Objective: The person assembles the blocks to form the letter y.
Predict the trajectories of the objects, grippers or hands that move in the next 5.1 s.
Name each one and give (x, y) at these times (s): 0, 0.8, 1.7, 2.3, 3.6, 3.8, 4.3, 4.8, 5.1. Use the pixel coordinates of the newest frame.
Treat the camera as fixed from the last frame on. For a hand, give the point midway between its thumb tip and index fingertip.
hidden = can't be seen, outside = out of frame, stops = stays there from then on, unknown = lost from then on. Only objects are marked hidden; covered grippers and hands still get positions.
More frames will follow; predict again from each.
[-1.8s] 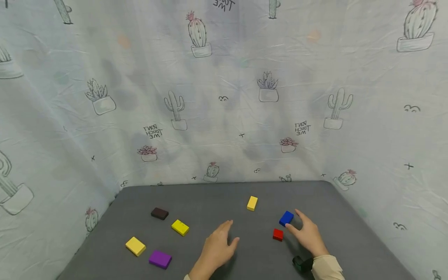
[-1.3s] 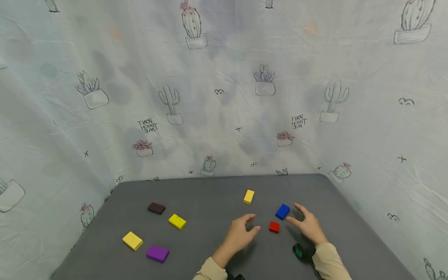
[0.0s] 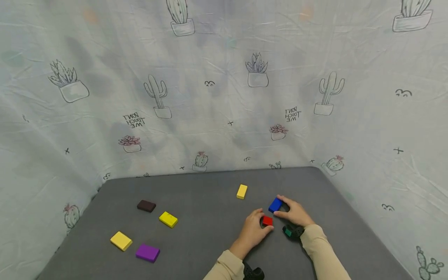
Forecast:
small red block: (267, 221) (266, 220) (264, 219) (255, 219) (236, 215) stops
blue block: (276, 205) (277, 205) (273, 203) (259, 202) (240, 201) stops
left hand: (268, 223) (266, 221) (265, 219) (255, 219) (235, 215) stops
right hand: (275, 206) (276, 205) (273, 204) (257, 202) (238, 201) stops

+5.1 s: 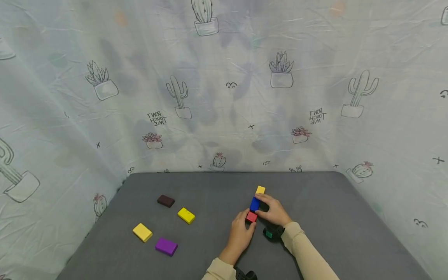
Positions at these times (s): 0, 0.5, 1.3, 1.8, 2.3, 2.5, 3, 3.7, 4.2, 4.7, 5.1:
left hand: (251, 217) (250, 216) (252, 214) (252, 214) (251, 214) (250, 214) (249, 213) (233, 213) (208, 218) (181, 229) (168, 234)

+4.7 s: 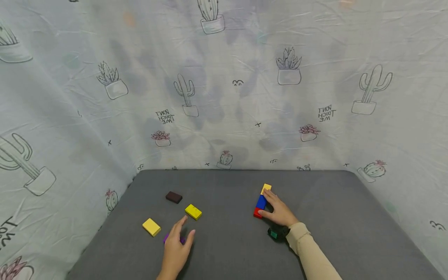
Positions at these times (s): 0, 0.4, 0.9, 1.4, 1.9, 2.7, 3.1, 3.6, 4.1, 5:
purple block: (173, 240) (173, 240) (173, 240) (175, 241) (175, 241) (177, 239) (180, 239) (185, 240) (201, 238) (228, 216)
left hand: (188, 226) (175, 230) (172, 235) (173, 240) (173, 240) (176, 240) (179, 240) (185, 241) (201, 239) (228, 215)

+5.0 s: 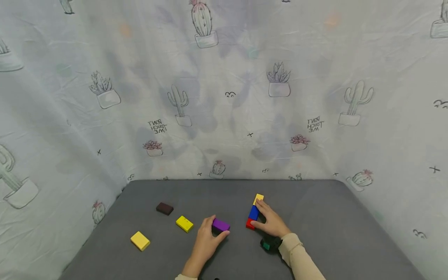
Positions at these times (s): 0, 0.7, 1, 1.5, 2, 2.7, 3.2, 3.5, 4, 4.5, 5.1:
purple block: (221, 226) (234, 219) (239, 217) stops
left hand: (220, 225) (233, 219) (237, 218) (239, 217) (239, 217) (235, 218) (231, 218) (224, 218) (211, 219) (183, 219) (173, 222)

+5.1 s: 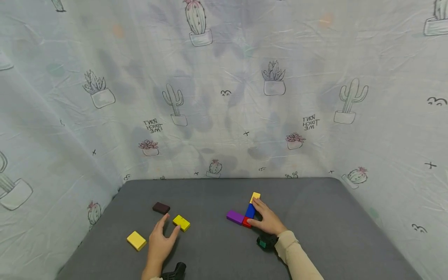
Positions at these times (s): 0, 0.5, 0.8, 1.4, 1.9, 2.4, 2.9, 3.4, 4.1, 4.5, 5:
bright yellow block: (181, 222) (181, 222) (181, 222) (179, 221) (180, 221) (192, 221) (201, 212) (214, 209) (220, 208) stops
left hand: (170, 222) (176, 224) (177, 224) (174, 225) (175, 224) (187, 222) (197, 215) (211, 210) (216, 209) stops

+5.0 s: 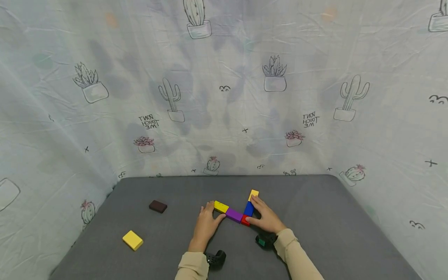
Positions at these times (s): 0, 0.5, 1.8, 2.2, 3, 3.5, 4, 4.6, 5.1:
left hand: (217, 210) (215, 210) (196, 212) (174, 216) (126, 229) (125, 239) (128, 242) (127, 238) (133, 237)

